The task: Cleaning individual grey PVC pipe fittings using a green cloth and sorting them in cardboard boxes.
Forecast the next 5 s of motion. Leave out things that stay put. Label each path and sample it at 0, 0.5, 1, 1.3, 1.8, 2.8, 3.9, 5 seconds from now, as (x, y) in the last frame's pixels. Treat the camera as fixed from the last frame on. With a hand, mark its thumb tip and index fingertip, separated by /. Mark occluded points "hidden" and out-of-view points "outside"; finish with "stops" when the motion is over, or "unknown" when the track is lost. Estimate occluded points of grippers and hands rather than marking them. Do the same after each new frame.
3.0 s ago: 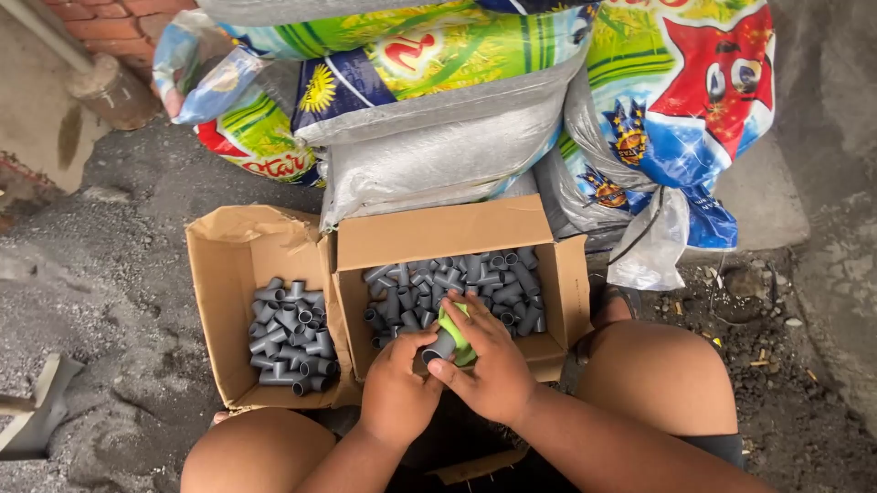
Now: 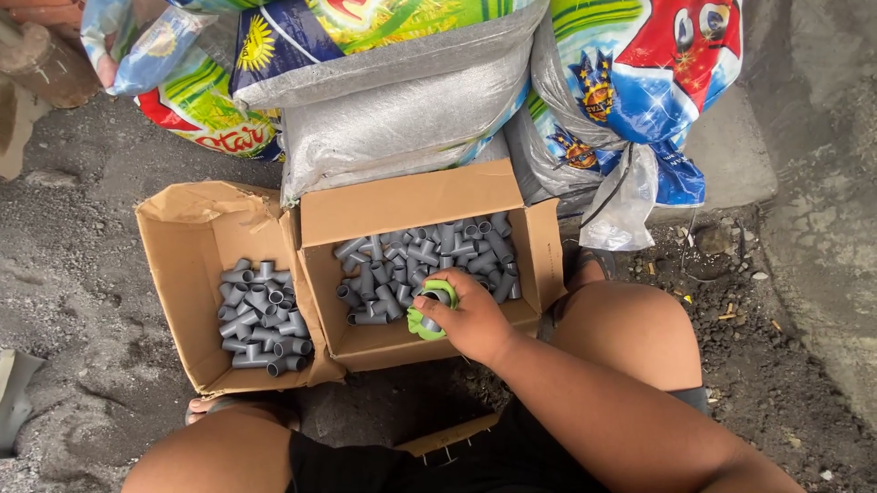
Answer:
grey PVC tee fitting: (432, 307) (435, 308) (434, 307) (434, 306) (404, 345) (408, 344) (391, 343) (379, 357)
green cloth: (428, 312) (430, 314) (430, 313) (430, 312) (428, 318) (434, 323) (421, 331) (406, 351)
right hand: (418, 298)/(424, 287) (419, 298)/(424, 287) (419, 299)/(423, 287) (420, 294)/(425, 282) (400, 360)/(399, 307) (430, 335)/(415, 293) (414, 339)/(412, 299) (399, 363)/(380, 339)

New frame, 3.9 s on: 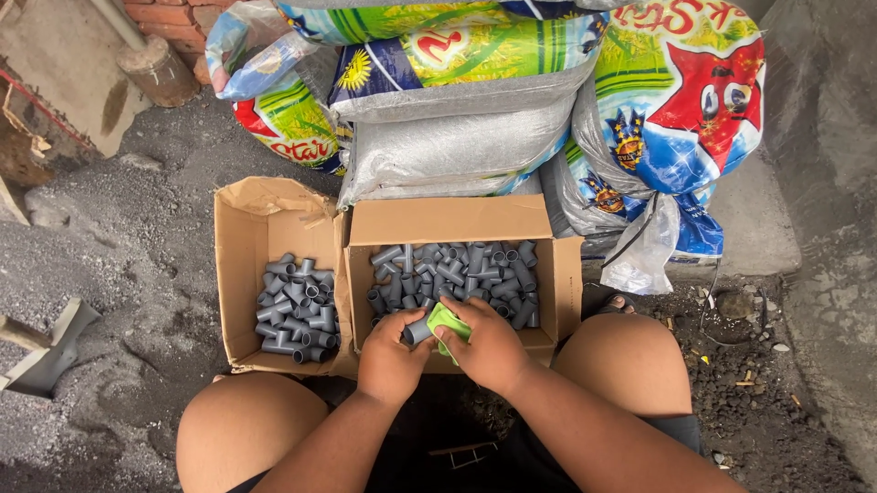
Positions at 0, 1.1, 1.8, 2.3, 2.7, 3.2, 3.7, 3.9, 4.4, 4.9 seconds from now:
green cloth: (448, 325) (434, 338) (440, 332) stops
right hand: (442, 329)/(444, 296) (426, 348)/(412, 324) (438, 334)/(429, 315) (432, 339)/(429, 320) (443, 331)/(438, 311) (432, 346)/(426, 318) (427, 349)/(422, 318) (450, 323)/(445, 303) (446, 326)/(440, 312) (437, 332)/(435, 317)

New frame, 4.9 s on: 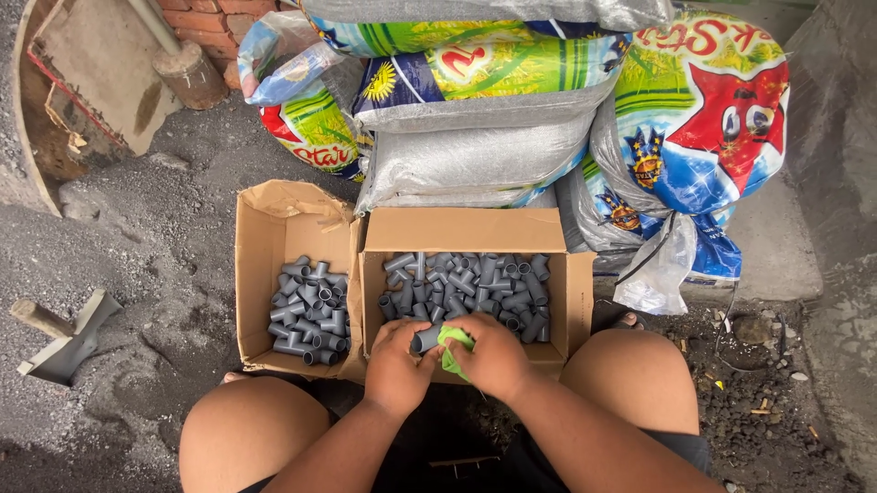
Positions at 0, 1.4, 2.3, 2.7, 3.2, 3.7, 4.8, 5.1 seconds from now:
grey PVC tee fitting: (428, 338) (428, 319) (429, 330) (437, 330) (434, 324) (431, 331) stops
left hand: (437, 350)/(428, 325) (413, 310)/(416, 311) (416, 319)/(423, 334) (425, 327)/(426, 336) (430, 330)/(435, 331) (434, 341)/(427, 334) (427, 346)/(424, 319) (428, 348)/(423, 319)
right hand: (448, 340)/(446, 326) (448, 320)/(449, 304) (449, 332)/(450, 318) (458, 330)/(456, 313) (462, 330)/(453, 314) (453, 336)/(448, 319) (443, 351)/(433, 335) (439, 352)/(429, 340)

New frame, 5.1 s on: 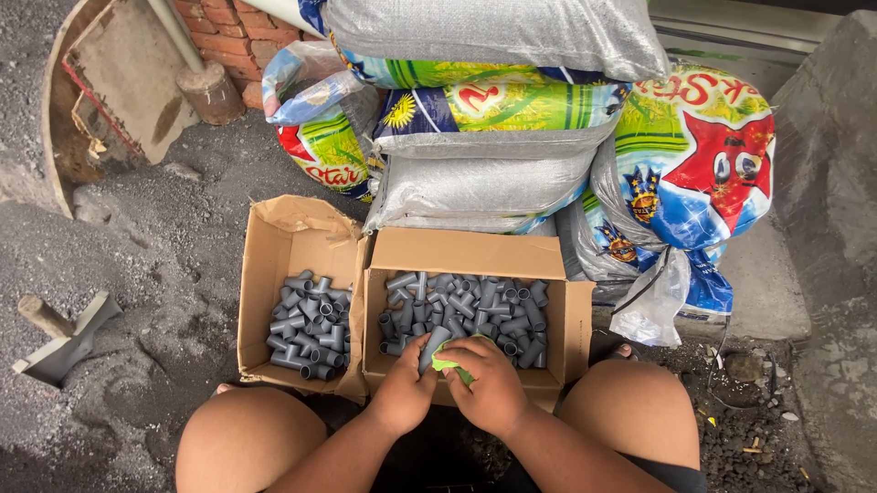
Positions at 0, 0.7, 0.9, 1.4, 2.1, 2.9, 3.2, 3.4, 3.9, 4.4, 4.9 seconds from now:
left hand: (434, 364)/(430, 336) (435, 364)/(427, 333) (430, 365)/(428, 329) (435, 361)/(428, 328) (432, 364)/(428, 331) (437, 364)/(441, 337) (441, 366)/(440, 338) (438, 365)/(442, 339) (440, 365)/(442, 340) (442, 365)/(442, 344) (440, 365)/(445, 350)
right hand: (446, 368)/(437, 356) (456, 356)/(451, 341) (445, 369)/(436, 355) (454, 357)/(447, 341) (446, 372)/(439, 358) (443, 372)/(439, 357) (452, 364)/(450, 348) (451, 364)/(445, 348) (456, 357)/(453, 340) (461, 353)/(458, 337) (459, 362)/(449, 347)

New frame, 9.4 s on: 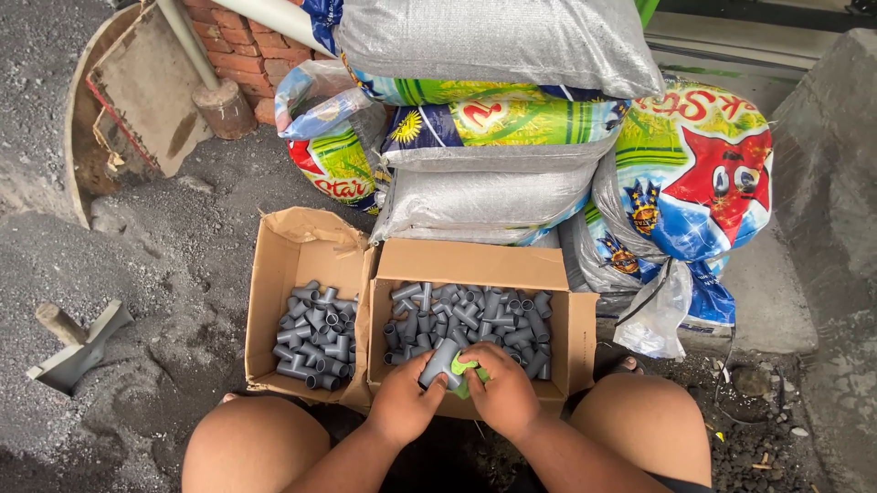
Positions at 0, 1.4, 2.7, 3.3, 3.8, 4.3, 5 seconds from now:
grey PVC tee fitting: (441, 363) (439, 371) (444, 383) (457, 378) (453, 349) (475, 331) (481, 346)
green cloth: (466, 374) (460, 377) (462, 387) (487, 383) (486, 366) (498, 362) (507, 370)
left hand: (444, 375)/(444, 353) (442, 380)/(446, 367) (444, 395)/(454, 382) (462, 395)/(457, 368) (457, 365)/(454, 346) (474, 341)/(476, 331) (482, 356)/(486, 344)
right hand: (470, 370)/(460, 362) (459, 378)/(457, 345) (467, 391)/(457, 376) (488, 383)/(479, 363) (491, 358)/(491, 344) (510, 343)/(509, 335) (516, 349)/(513, 341)

